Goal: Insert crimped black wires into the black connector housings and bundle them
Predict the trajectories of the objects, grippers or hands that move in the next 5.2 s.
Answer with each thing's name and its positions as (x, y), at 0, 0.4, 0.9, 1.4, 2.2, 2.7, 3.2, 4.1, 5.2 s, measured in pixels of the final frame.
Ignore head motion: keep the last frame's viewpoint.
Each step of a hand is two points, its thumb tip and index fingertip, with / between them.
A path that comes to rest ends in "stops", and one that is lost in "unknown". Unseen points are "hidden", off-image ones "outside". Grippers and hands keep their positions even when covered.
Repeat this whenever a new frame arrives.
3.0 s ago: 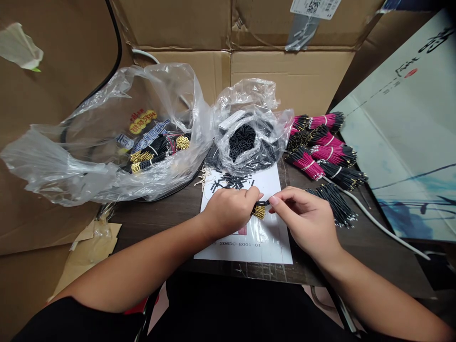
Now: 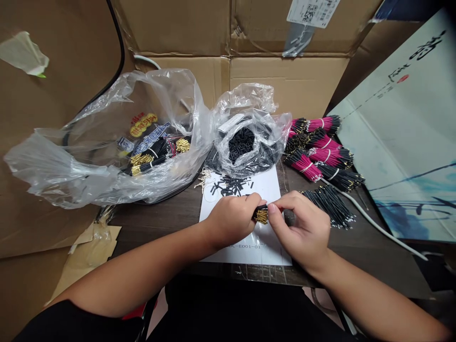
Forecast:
bundle of black wires with gold crimped terminals: (261, 215) (261, 216) (259, 213) (259, 212) (250, 212) (251, 208) (251, 207) (243, 219) (205, 184)
left hand: (260, 209)/(258, 209) (258, 213)/(260, 212) (277, 226)/(268, 240) (278, 229)/(267, 245) (251, 205)/(251, 203) (255, 197)/(246, 198) (251, 198)/(248, 198) (275, 218)/(287, 217) (219, 164)/(225, 181)
right hand: (272, 212)/(273, 213) (270, 212)/(271, 212) (271, 211)/(271, 210) (276, 218)/(268, 202) (260, 228)/(253, 198) (263, 215)/(255, 203) (261, 219)/(256, 197) (258, 223)/(244, 217) (259, 192)/(254, 189)

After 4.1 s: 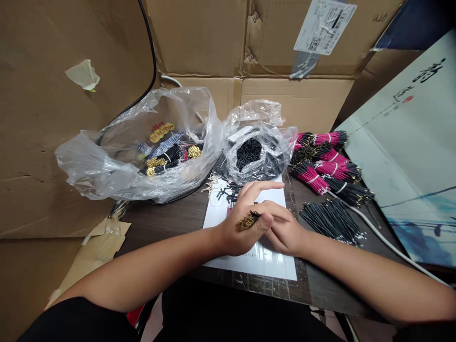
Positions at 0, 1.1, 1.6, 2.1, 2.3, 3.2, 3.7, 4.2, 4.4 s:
bundle of black wires with gold crimped terminals: (247, 221) (213, 186) (221, 179) (227, 183) (228, 184) (229, 184) (229, 184) (250, 206) (253, 211)
small black connector housings: hidden hidden hidden (244, 203) (243, 202) hidden hidden (263, 195) (265, 197)
left hand: (278, 220)/(291, 223) (228, 167)/(232, 185) (235, 166)/(237, 181) (239, 170)/(239, 186) (241, 171)/(239, 187) (242, 172)/(239, 188) (242, 172)/(239, 188) (262, 201)/(256, 210) (266, 206)/(256, 213)
right hand: (262, 228)/(248, 221) (264, 200)/(260, 196) (254, 201)/(254, 202) (251, 205)/(245, 206) (248, 206)/(242, 205) unknown

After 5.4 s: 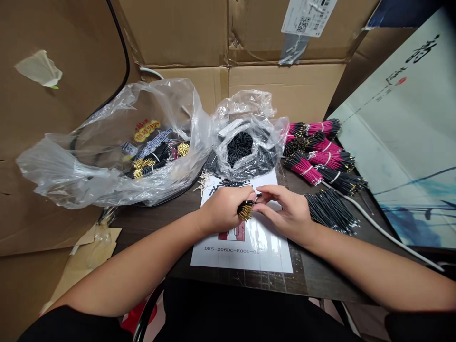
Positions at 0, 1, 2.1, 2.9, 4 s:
bundle of black wires with gold crimped terminals: (245, 210) (248, 215) (249, 219) (249, 216) (254, 213)
small black connector housings: (258, 195) (258, 196) (263, 202) (265, 203) (263, 211)
left hand: (256, 204)/(248, 207) (248, 208)/(246, 207) (257, 209)/(254, 210) (259, 209)/(258, 211) (256, 204)/(252, 204)
right hand: (255, 210)/(259, 190) (256, 204)/(254, 194) (265, 205)/(263, 203) (267, 211)/(264, 204) (270, 217)/(268, 212)

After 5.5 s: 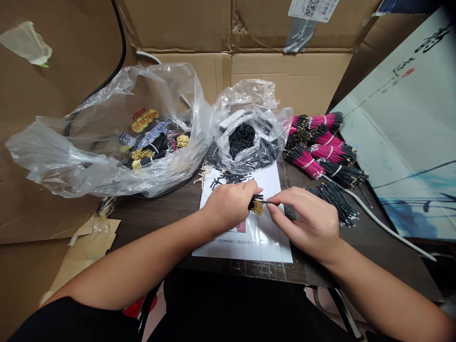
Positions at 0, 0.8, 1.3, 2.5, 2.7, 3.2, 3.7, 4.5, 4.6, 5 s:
bundle of black wires with gold crimped terminals: (256, 204) (259, 211) (257, 208) (215, 164) (199, 157) (204, 162) (217, 171) (237, 186) (243, 193) (248, 207)
small black connector housings: hidden hidden hidden (239, 200) (239, 202) (234, 195) (240, 188) (254, 192) (265, 190) hidden
left hand: (259, 193)/(250, 195) (265, 212)/(262, 215) (285, 225)/(265, 234) (232, 151)/(230, 172) (214, 140)/(218, 164) (218, 147)/(222, 170) unknown
right hand: (274, 210)/(269, 204) (272, 216)/(270, 207) (272, 218)/(265, 197) (244, 212)/(242, 212) (242, 212)/(242, 212) (234, 200)/(238, 197) (241, 192)/(245, 188) (257, 193)/(256, 194) (266, 193)/(264, 192) (267, 200)/(265, 195)

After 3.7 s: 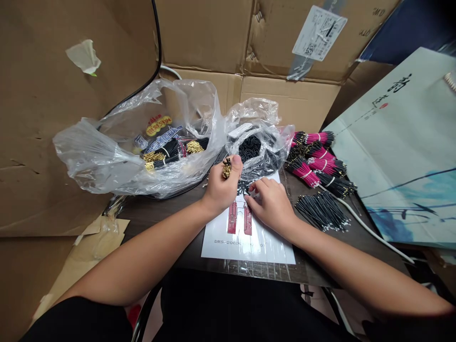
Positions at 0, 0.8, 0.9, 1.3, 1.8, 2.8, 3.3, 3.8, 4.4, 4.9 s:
bundle of black wires with gold crimped terminals: (233, 176) (249, 189) (253, 196) (258, 209) (261, 214) (261, 209) (260, 207) stops
small black connector housings: (247, 193) (261, 196) (273, 194) hidden hidden (271, 197) (281, 195) (276, 203) (274, 204) (271, 202)
right hand: (249, 196)/(252, 193) (265, 197)/(263, 199) (274, 197)/(272, 197) (275, 203)/(274, 198) (276, 216)/(269, 203) (274, 201)/(273, 199) (285, 201)/(285, 197) (280, 210)/(282, 204) (280, 212)/(279, 205) (279, 211)/(274, 202)

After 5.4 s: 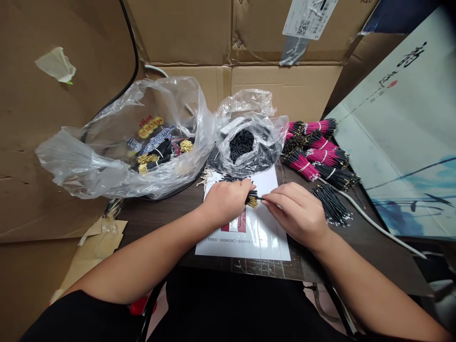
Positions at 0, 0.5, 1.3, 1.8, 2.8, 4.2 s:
bundle of black wires with gold crimped terminals: (252, 199) (253, 202) (254, 204) (256, 206) (255, 207) (258, 212)
left hand: (249, 193)/(245, 190) (244, 200)/(252, 193) (264, 206)/(257, 213) (270, 209)/(257, 218) (270, 214)/(254, 221) (280, 226)/(258, 233)

